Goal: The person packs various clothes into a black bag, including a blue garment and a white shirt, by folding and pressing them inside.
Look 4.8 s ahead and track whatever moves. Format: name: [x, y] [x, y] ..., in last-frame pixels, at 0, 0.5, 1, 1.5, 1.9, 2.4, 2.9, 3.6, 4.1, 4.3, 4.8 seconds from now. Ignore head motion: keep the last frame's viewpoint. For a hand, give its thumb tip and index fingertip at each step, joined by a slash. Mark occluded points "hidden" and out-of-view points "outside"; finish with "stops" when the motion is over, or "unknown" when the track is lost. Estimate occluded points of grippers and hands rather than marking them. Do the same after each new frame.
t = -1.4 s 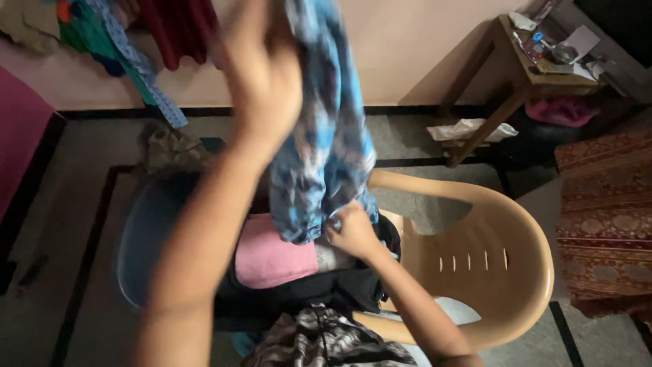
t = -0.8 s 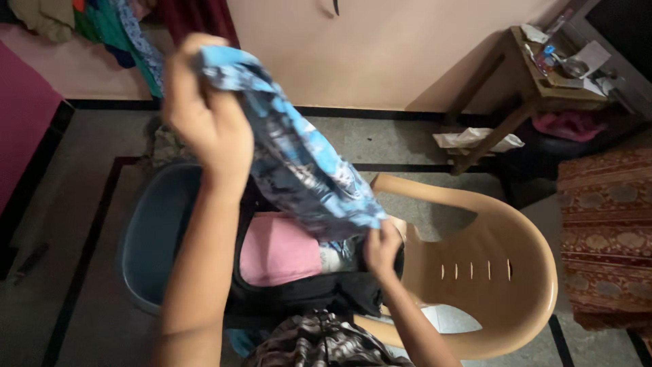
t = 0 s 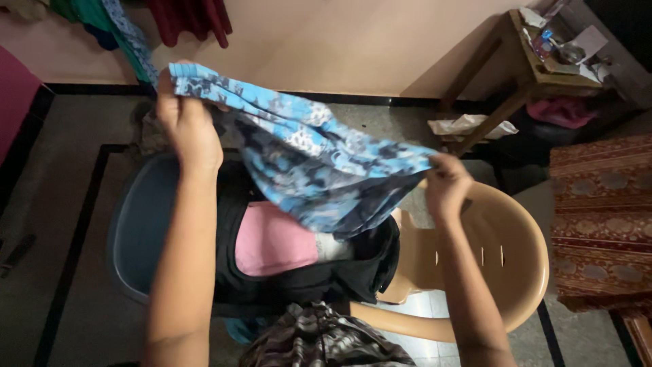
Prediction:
blue floral patterned garment: [311, 158] [303, 220] [309, 228] [309, 222] [307, 219] [305, 222] [301, 215] [289, 223] [285, 218] stops
left hand: [182, 82]/[184, 69] [193, 227]/[194, 230] [218, 250]/[217, 234] [316, 271]/[320, 260] [300, 263]/[306, 256] [323, 275]/[318, 245] [302, 249]/[305, 229] [249, 243]/[244, 231] [254, 233]/[254, 218] [247, 228]/[243, 213] [251, 228]/[267, 212]
right hand: [425, 170]/[428, 160] [342, 267]/[337, 258] [343, 281]/[339, 275] [331, 274]/[327, 262] [343, 253]/[339, 242] [337, 259]/[333, 244] [331, 249]/[330, 235] [327, 270]/[322, 261] [315, 255]/[313, 238] [334, 241]/[333, 229] [308, 257]/[309, 243]

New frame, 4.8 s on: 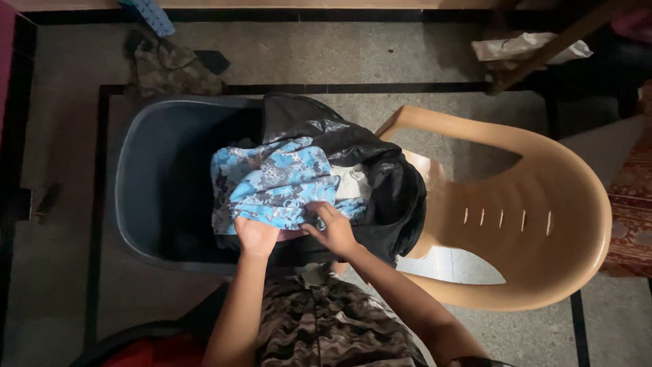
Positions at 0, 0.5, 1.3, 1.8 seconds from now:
left hand: [242, 200]/[260, 181] [238, 204]/[239, 179] [240, 199]/[256, 180] [234, 201]/[251, 180]
right hand: [307, 228]/[309, 213] [321, 223]/[327, 217] [315, 246]/[313, 232] [322, 205]/[325, 191]

